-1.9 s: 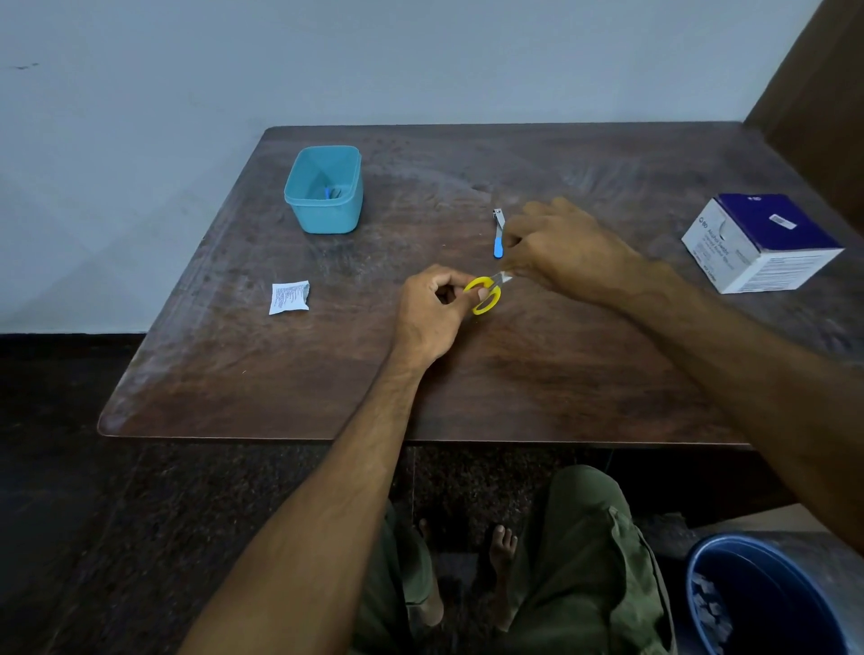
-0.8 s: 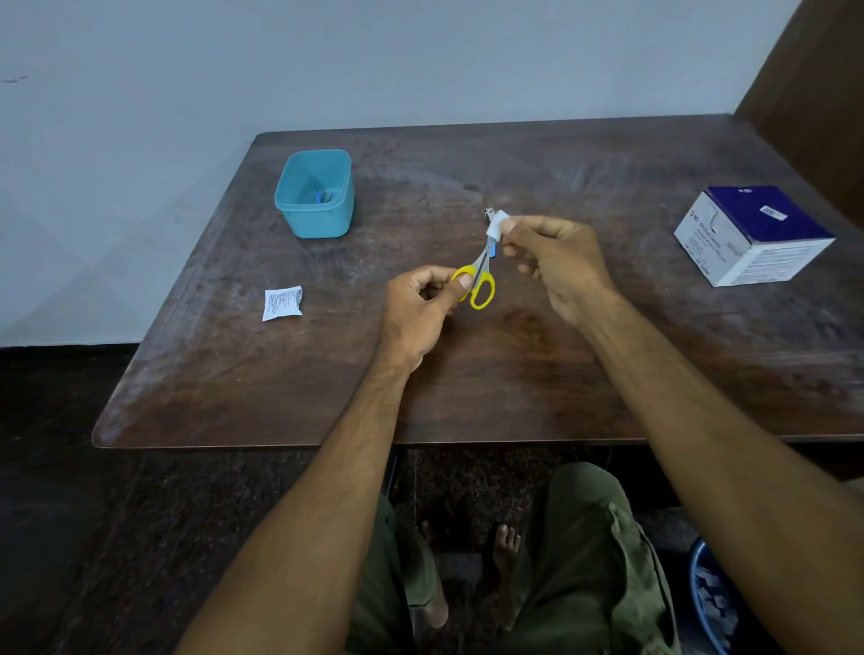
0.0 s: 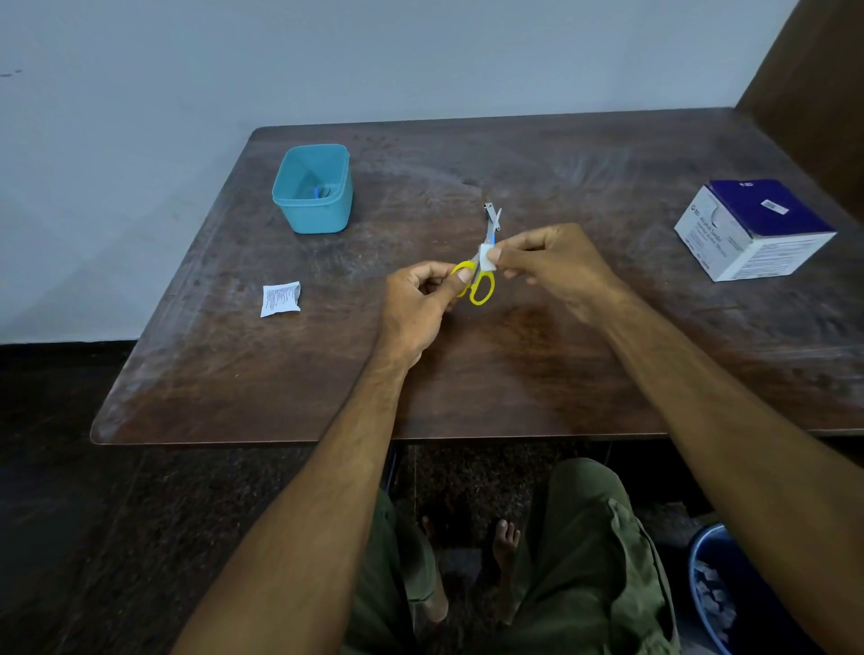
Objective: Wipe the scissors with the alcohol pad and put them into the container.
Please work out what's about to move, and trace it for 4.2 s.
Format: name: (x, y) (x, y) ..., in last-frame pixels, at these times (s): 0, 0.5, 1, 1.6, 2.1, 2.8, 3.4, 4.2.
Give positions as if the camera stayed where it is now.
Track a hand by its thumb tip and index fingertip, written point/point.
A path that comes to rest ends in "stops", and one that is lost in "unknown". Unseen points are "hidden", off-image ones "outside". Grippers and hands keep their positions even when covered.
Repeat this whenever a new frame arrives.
yellow-handled scissors: (481, 265) (472, 253) (456, 245) (442, 243) (436, 248) (443, 250) (439, 249) (446, 256)
white alcohol pad: (486, 257) (481, 261) (473, 269) (471, 264) (462, 267) (475, 267) (480, 250) (463, 248)
left hand: (466, 272)/(467, 275) (456, 268)/(459, 272) (447, 263)/(450, 263) (439, 259)/(446, 265) (446, 263)/(443, 261) (434, 257)/(441, 266) (433, 258)/(439, 257) (445, 267)/(447, 261)
right hand: (492, 254)/(491, 253) (484, 260)/(482, 255) (474, 262)/(476, 266) (469, 258)/(471, 264) (460, 264)/(462, 272) (471, 263)/(474, 273) (480, 252)/(479, 254) (472, 246)/(467, 252)

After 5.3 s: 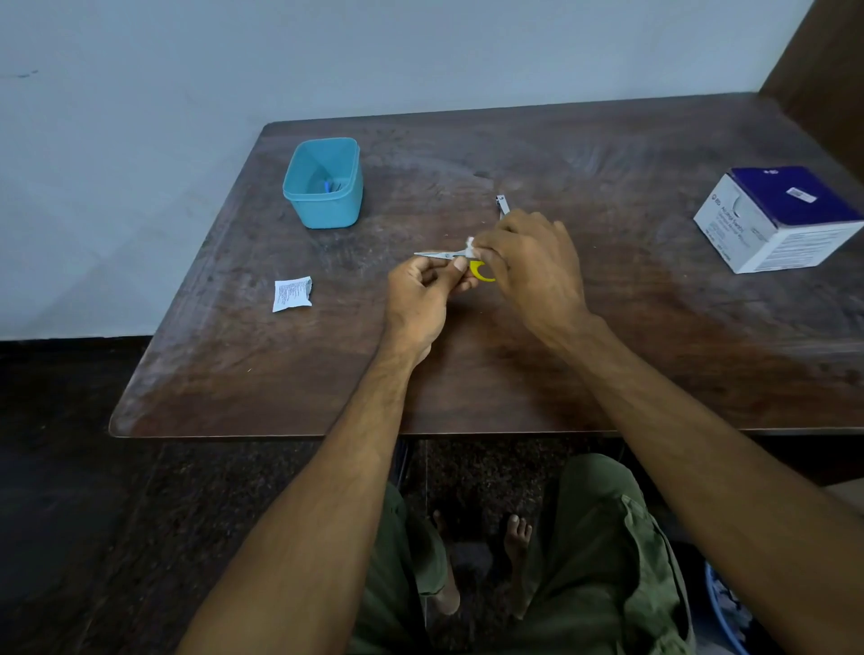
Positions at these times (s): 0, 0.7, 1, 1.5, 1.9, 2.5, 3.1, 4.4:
white alcohol pad: (471, 244) (501, 256) (475, 266) (488, 278) (488, 275) (498, 249) (513, 251) (463, 269)
left hand: (460, 264)/(463, 266) (456, 259)/(462, 261) (457, 261)/(464, 266) (458, 261)/(464, 268) (458, 261)/(463, 264) (460, 260)/(469, 264) (443, 251)/(459, 260) (446, 255)/(461, 259)
right hand: (483, 246)/(477, 239) (502, 253)/(501, 254) (485, 269)/(479, 266) (495, 276)/(491, 276) (496, 276)/(494, 275) (501, 246)/(500, 246) (517, 249)/(514, 244) (480, 267)/(482, 277)

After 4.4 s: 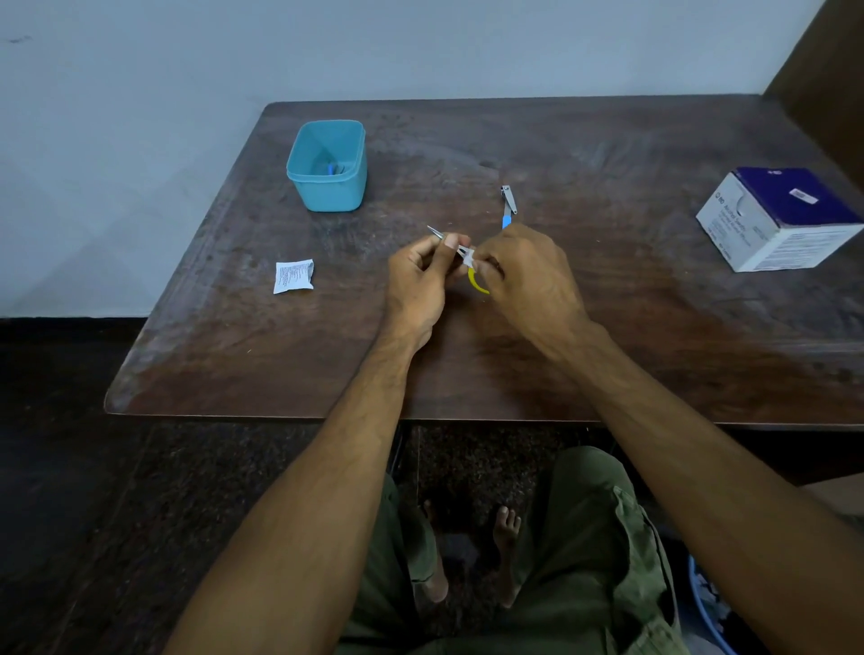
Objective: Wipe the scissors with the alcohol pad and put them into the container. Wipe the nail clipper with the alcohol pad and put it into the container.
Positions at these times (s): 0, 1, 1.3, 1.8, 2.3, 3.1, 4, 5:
yellow-handled scissors: (466, 259) (466, 254) (467, 258) (468, 258) (470, 256) (451, 234) (322, 151) (325, 169)
white alcohol pad: (468, 257) (475, 282) (481, 251) (484, 253) (501, 257) (481, 250) (378, 147) (433, 195)
left hand: (452, 242)/(466, 247) (445, 241)/(461, 242) (448, 240)/(466, 245) (451, 241)/(468, 244) (449, 238)/(466, 242) (447, 255)/(452, 253) (319, 133)/(308, 145) (324, 134)/(326, 143)
right hand: (486, 255)/(486, 266) (484, 282)/(483, 283) (495, 251)/(491, 255) (500, 253)/(495, 256) (502, 253)/(507, 257) (486, 245)/(488, 247) (382, 144)/(380, 141) (437, 193)/(437, 192)

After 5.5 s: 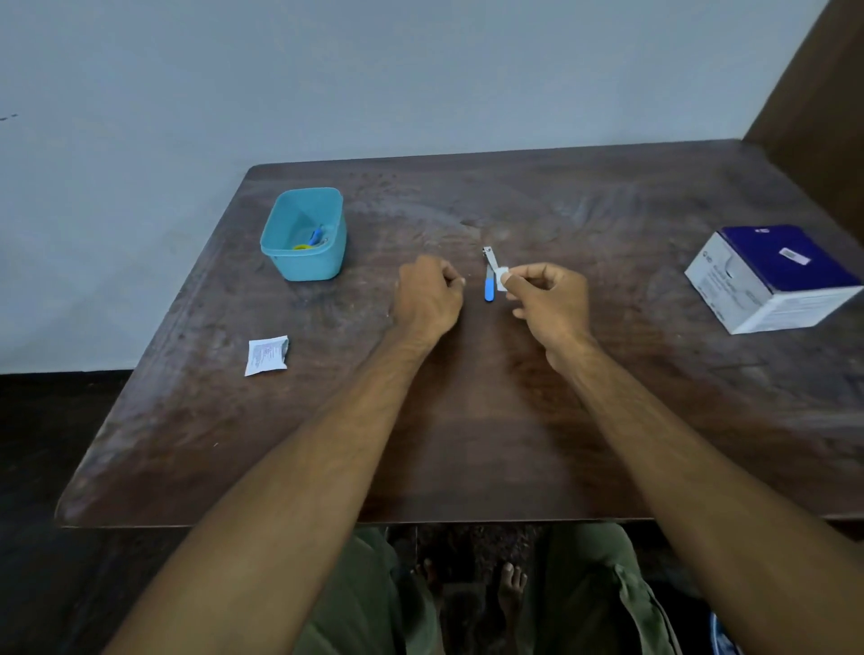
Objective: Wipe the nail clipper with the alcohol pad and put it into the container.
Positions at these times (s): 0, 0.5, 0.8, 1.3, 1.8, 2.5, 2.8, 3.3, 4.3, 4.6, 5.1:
white alcohol pad: (502, 278) (522, 277) (525, 278) (511, 286) (455, 323) (456, 337) (465, 301) (465, 303) (468, 333) (467, 340) (478, 340)
metal nail clipper: (491, 258) (491, 254) (486, 251) (460, 284) (457, 309) (453, 312) (474, 321) (475, 324) (458, 310) (459, 311) (467, 319)
left hand: (457, 275)/(459, 282) (499, 242)/(475, 258) (491, 241)/(483, 254) (456, 276)/(463, 282) (455, 313)/(470, 311) (449, 310)/(462, 311) (465, 319)/(478, 315) (466, 322)/(477, 318) (452, 315)/(459, 310) (455, 313)/(460, 314) (454, 316)/(463, 307)
right hand: (506, 276)/(505, 276) (527, 273)/(528, 273) (530, 276)/(530, 277) (515, 282)/(517, 280) (464, 323)/(462, 322) (462, 335)/(460, 336) (475, 296)/(468, 298) (473, 297)/(467, 306) (473, 326)/(472, 333) (471, 336)/(469, 335) (484, 335)/(479, 337)

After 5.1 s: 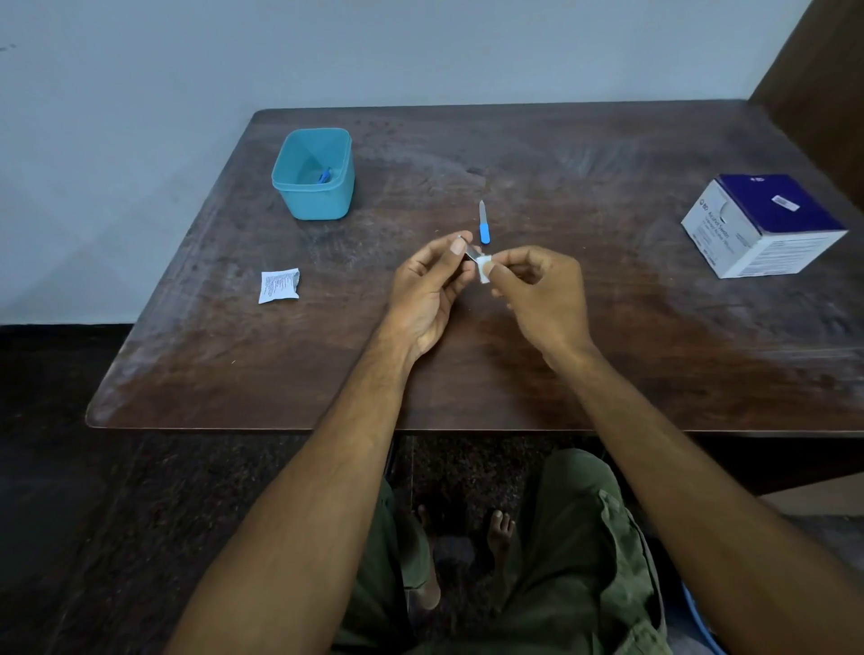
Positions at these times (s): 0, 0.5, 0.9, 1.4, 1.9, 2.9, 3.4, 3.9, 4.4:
white alcohol pad: (483, 269) (474, 272) (464, 289) (471, 273) (478, 251) (466, 272) (459, 281) stops
left hand: (461, 248)/(469, 240) (462, 247)/(471, 248) (458, 244)/(468, 254) (460, 242)/(474, 247) (471, 253)/(479, 265) (462, 242)/(473, 250) (461, 242)/(471, 256) (455, 240)/(461, 256) (456, 240)/(457, 258)
right hand: (489, 264)/(484, 265) (477, 262)/(471, 267) (466, 281)/(461, 283) (475, 264)/(473, 264) (480, 241)/(473, 243) (470, 263)/(469, 265) (463, 271)/(461, 276) (459, 270)/(459, 272) (461, 281)/(463, 277)

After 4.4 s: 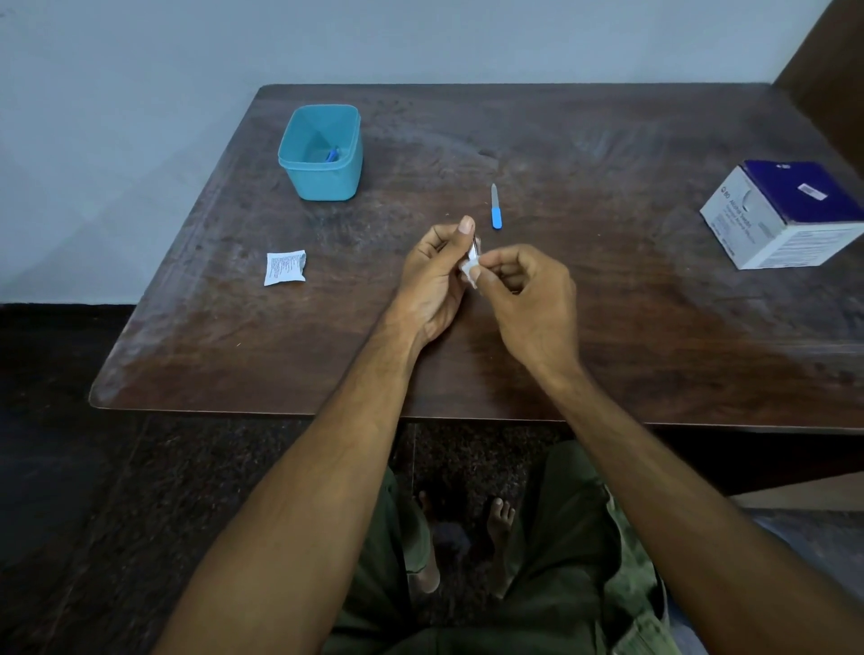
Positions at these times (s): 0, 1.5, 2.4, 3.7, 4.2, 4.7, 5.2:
white alcohol pad: (470, 267) (485, 239) (479, 252) (509, 252) (503, 236) (494, 262) (489, 258)
metal nail clipper: (475, 253) (482, 258) (482, 261) (490, 237) (491, 239) (482, 235) (480, 234)
left hand: (469, 224)/(469, 243) (478, 233)/(486, 239) (477, 234)/(483, 235) (482, 242)/(487, 225) (484, 240)/(491, 225) (473, 236)/(481, 219) (475, 237)/(481, 218)
right hand: (474, 267)/(476, 262) (479, 226)/(484, 232) (478, 239)/(481, 244) (516, 249)/(517, 241) (511, 232)/(511, 226) (496, 256)/(495, 253) (494, 255)/(491, 244)

